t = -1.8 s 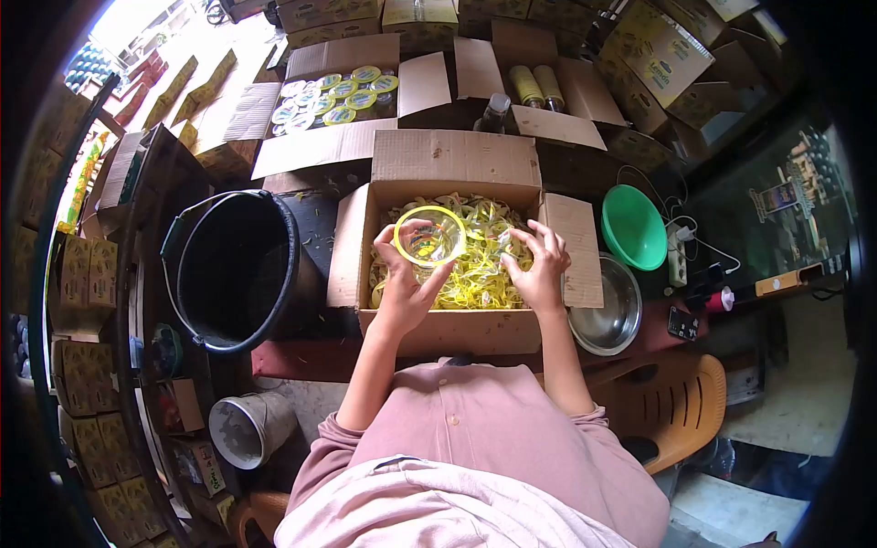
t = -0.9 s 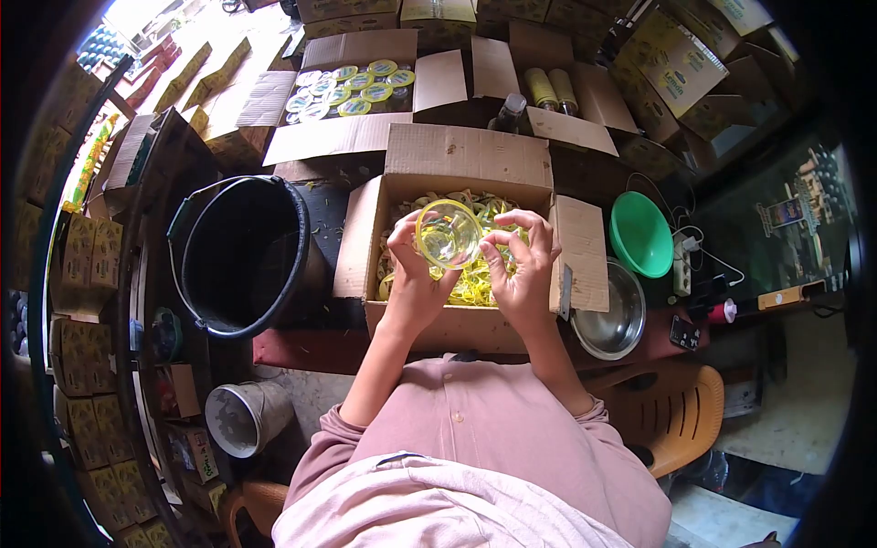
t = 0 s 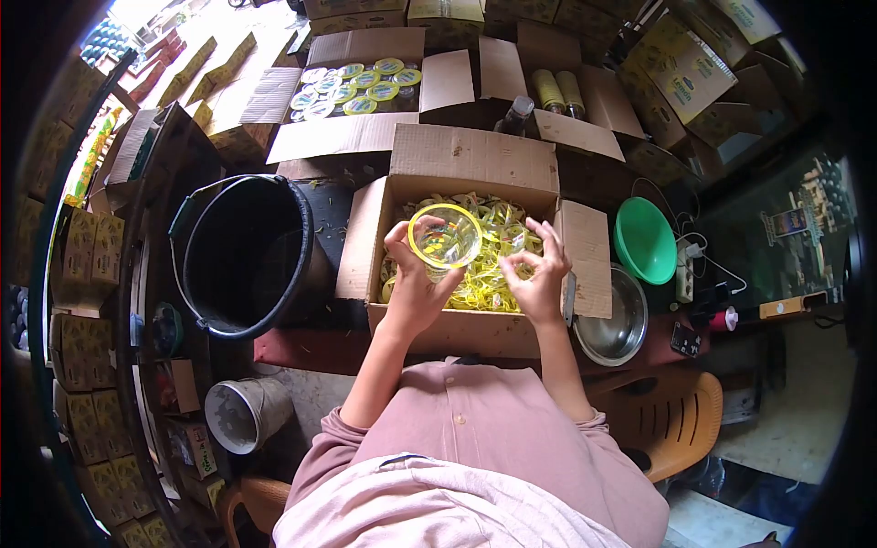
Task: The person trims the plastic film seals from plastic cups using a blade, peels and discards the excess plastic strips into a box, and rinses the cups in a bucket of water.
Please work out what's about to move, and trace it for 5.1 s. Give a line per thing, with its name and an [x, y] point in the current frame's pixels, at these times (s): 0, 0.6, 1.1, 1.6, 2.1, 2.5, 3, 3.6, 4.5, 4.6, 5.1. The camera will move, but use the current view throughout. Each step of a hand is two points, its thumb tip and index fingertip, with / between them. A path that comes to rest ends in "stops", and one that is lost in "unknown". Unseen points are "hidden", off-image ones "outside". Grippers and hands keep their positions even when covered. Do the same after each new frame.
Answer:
clear printed plastic cup with yellow rim: [444, 240] [456, 257] [453, 242] [441, 188] [260, 197] [286, 208] [526, 80] [506, 114] hidden hidden hidden
left hand: [462, 264]/[420, 226] [464, 249]/[443, 227] [441, 230]/[439, 216] [428, 269]/[439, 257] [213, 313]/[199, 324] [234, 289]/[215, 292] [238, 304]/[212, 289] [241, 293]/[221, 286] [247, 289]/[228, 280] [246, 287]/[228, 278] [247, 267]/[228, 269]
right hand: [509, 264]/[508, 259] [519, 287]/[526, 279] [535, 245]/[516, 237] [477, 213]/[482, 191] [299, 188]/[284, 163] [316, 214]/[294, 189] [539, 72]/[544, 57] [513, 108]/[518, 93] [409, 88]/[403, 72] stops

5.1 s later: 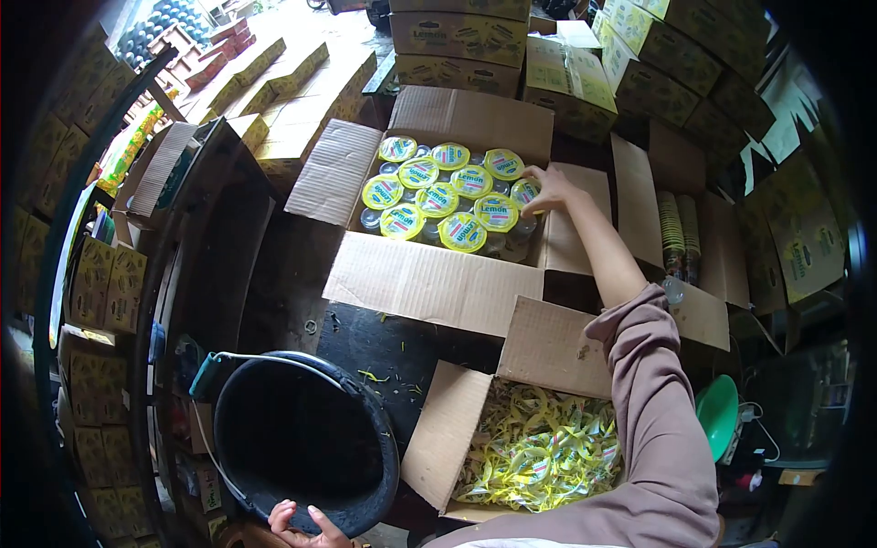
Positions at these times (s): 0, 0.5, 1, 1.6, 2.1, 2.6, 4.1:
plastic lemon drink cup with yellow seal: [526, 195] [532, 198] [575, 297] outside [288, 484] [280, 501] [279, 496]
flat metal blade: [633, 508] [633, 508] [633, 508] [633, 508] [635, 488] [600, 506] [280, 507]
left hand: [312, 505]/[288, 508] [310, 508]/[289, 510] [314, 518]/[290, 522] outside [299, 487]/[288, 464] [317, 507]/[276, 488] [314, 500]/[257, 483]
right hand: [524, 218]/[524, 173] [531, 222]/[535, 178] [586, 340]/[624, 285] outside [629, 502]/[637, 499] [592, 514]/[592, 513] [317, 546]/[293, 534]

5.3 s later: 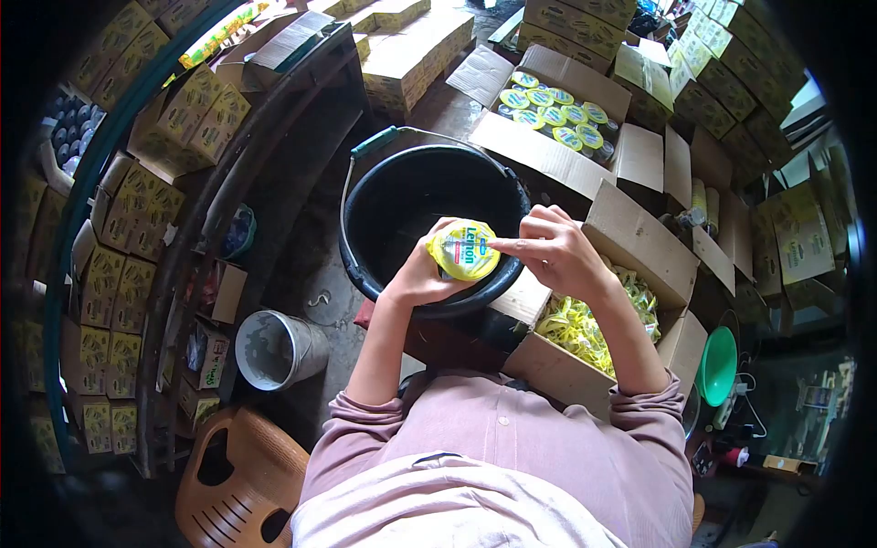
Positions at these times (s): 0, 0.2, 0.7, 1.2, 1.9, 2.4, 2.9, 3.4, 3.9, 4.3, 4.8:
plastic lemon drink cup with yellow seal: [463, 251] [464, 251] [466, 251] [455, 237] [422, 231] [411, 224] [405, 196] [415, 219] [432, 254] stops
flat metal blade: [485, 244] [481, 244] [476, 247] [521, 234] [576, 287] [598, 297] [616, 298] [612, 298] [622, 289] [612, 298] [615, 296]
left hand: [480, 280]/[482, 236] [479, 280]/[481, 236] [483, 281]/[479, 229] [477, 259]/[463, 218] [445, 252]/[434, 212] [428, 256]/[414, 231] [423, 231]/[401, 203] [434, 239]/[419, 208] [449, 275]/[430, 233] [434, 284]/[425, 244] [432, 279]/[419, 242]
right hand: [512, 254]/[491, 246] [512, 254]/[490, 247] [513, 255]/[489, 251] [562, 243]/[545, 237] [581, 307]/[584, 291] [600, 319]/[612, 298] [614, 320]/[626, 303] [610, 319]/[621, 305] [618, 312]/[622, 293] [615, 313]/[606, 295] [602, 311]/[602, 305]

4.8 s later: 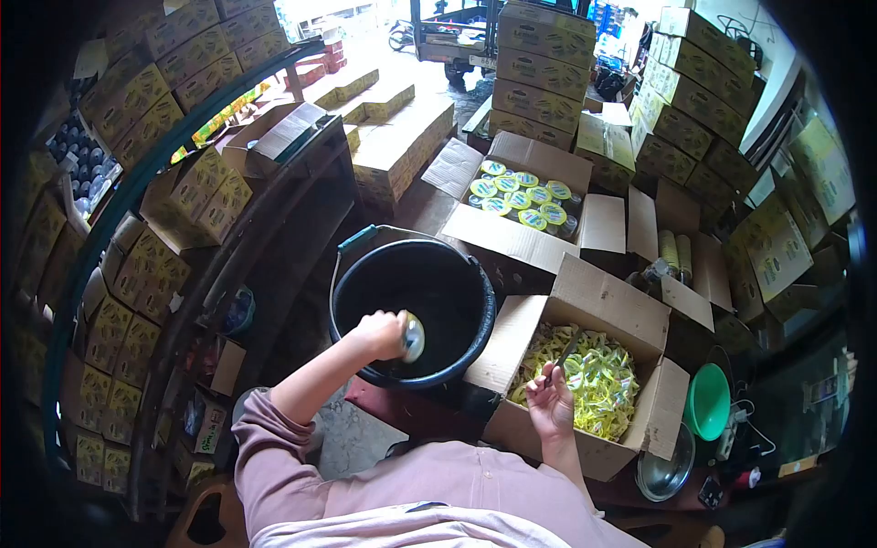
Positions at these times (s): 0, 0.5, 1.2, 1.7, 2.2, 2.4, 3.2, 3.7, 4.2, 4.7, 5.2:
plastic lemon drink cup with yellow seal: [403, 337] [397, 356] [430, 301] [458, 319] [459, 325] [462, 323] [466, 322] [490, 342] [574, 372] [627, 406] [658, 447]
flat metal blade: [565, 355] [560, 352] [542, 319] [487, 313] [489, 316] [490, 316] [481, 323] [511, 320] [616, 363] [673, 402] [701, 413]
left hand: [408, 356]/[397, 324] [398, 375]/[390, 346] [433, 313]/[427, 287] [468, 342]/[455, 292] [473, 349]/[453, 298] [475, 347]/[456, 300] [480, 346]/[470, 306] [496, 372]/[501, 329] [564, 396]/[574, 349] [623, 427]/[627, 381] [654, 471]/[666, 449]
right hand: [561, 370]/[560, 365] [549, 375]/[559, 363] [536, 343]/[542, 330] [520, 320]/[510, 309] [517, 325]/[510, 312] [517, 326]/[511, 313] [507, 325]/[496, 303] [526, 325]/[522, 295] [609, 376]/[618, 346] [659, 410]/[676, 389] [682, 427]/[703, 409]

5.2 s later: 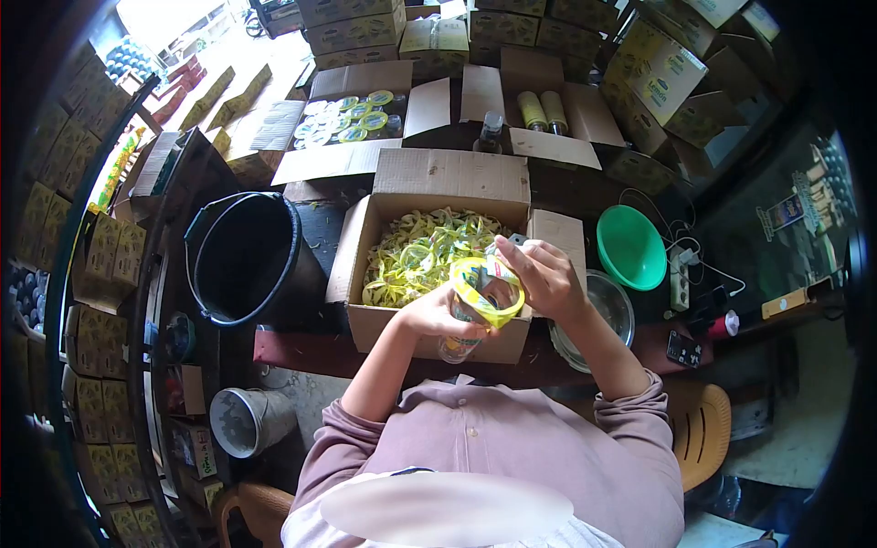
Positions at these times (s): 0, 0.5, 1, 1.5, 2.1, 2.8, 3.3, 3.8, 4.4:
plastic lemon drink cup with yellow seal: [478, 304] [463, 267] [452, 300] [452, 243] [458, 273] [440, 277] [445, 267] [439, 253] [420, 253]
flat metal blade: [514, 244] [506, 238] [481, 235] [488, 221] [483, 228] [465, 239] [521, 217] [473, 255] [489, 237]
left hand: [481, 336]/[501, 305] [473, 299]/[464, 244] [455, 336]/[481, 305] [443, 272]/[451, 220] [464, 300]/[471, 253] [425, 293]/[472, 275] [446, 305]/[462, 256] [442, 279]/[443, 230] [434, 274]/[426, 237]
right hand: [504, 271]/[499, 235] [498, 254]/[485, 223] [475, 262]/[462, 234] [488, 232]/[474, 200] [482, 247]/[472, 218] [482, 238]/[465, 224] [521, 254]/[506, 223] [491, 262]/[487, 250] [506, 247]/[499, 240]

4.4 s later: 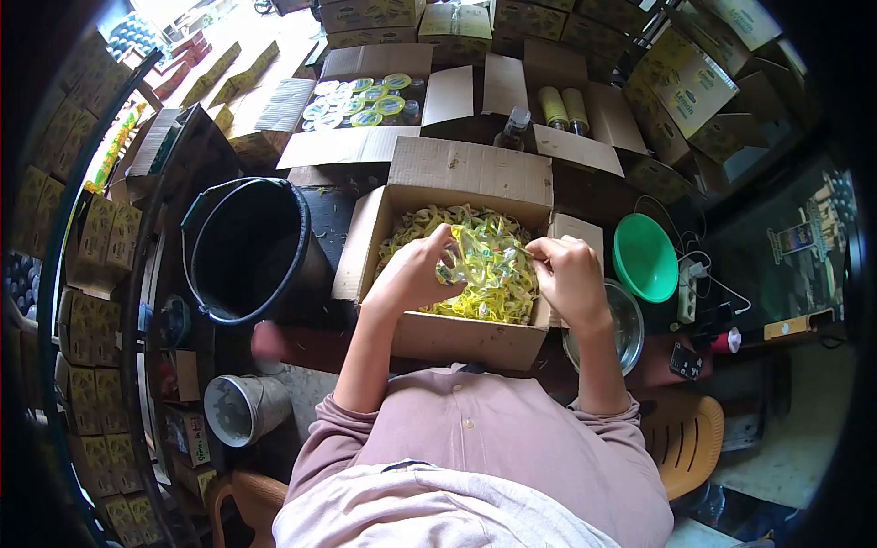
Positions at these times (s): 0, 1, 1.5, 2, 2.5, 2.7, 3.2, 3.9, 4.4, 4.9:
plastic lemon drink cup with yellow seal: [445, 260] [470, 273] [447, 244] [463, 244] [466, 241] [468, 240] [471, 239] [475, 245] [475, 245] [481, 254]
flat metal blade: [523, 249] [532, 215] [526, 245] [513, 242] [512, 253] [517, 248] [515, 237] [519, 224] stops
left hand: [460, 283]/[453, 243] [473, 307]/[463, 236] [478, 276]/[450, 218] [481, 279]/[453, 219] [489, 276]/[458, 215] [492, 276]/[455, 217] [496, 275]/[461, 218] [499, 283]/[494, 248] [495, 288]/[493, 254] [493, 297]/[484, 244]
right hand: [540, 262]/[533, 254] [529, 251]/[524, 239] [519, 264]/[541, 242] [506, 260]/[517, 244] [505, 273]/[517, 260] [508, 271]/[520, 256] [508, 259]/[517, 245] [511, 250]/[520, 237] [515, 252]/[521, 237] [519, 251]/[523, 235]

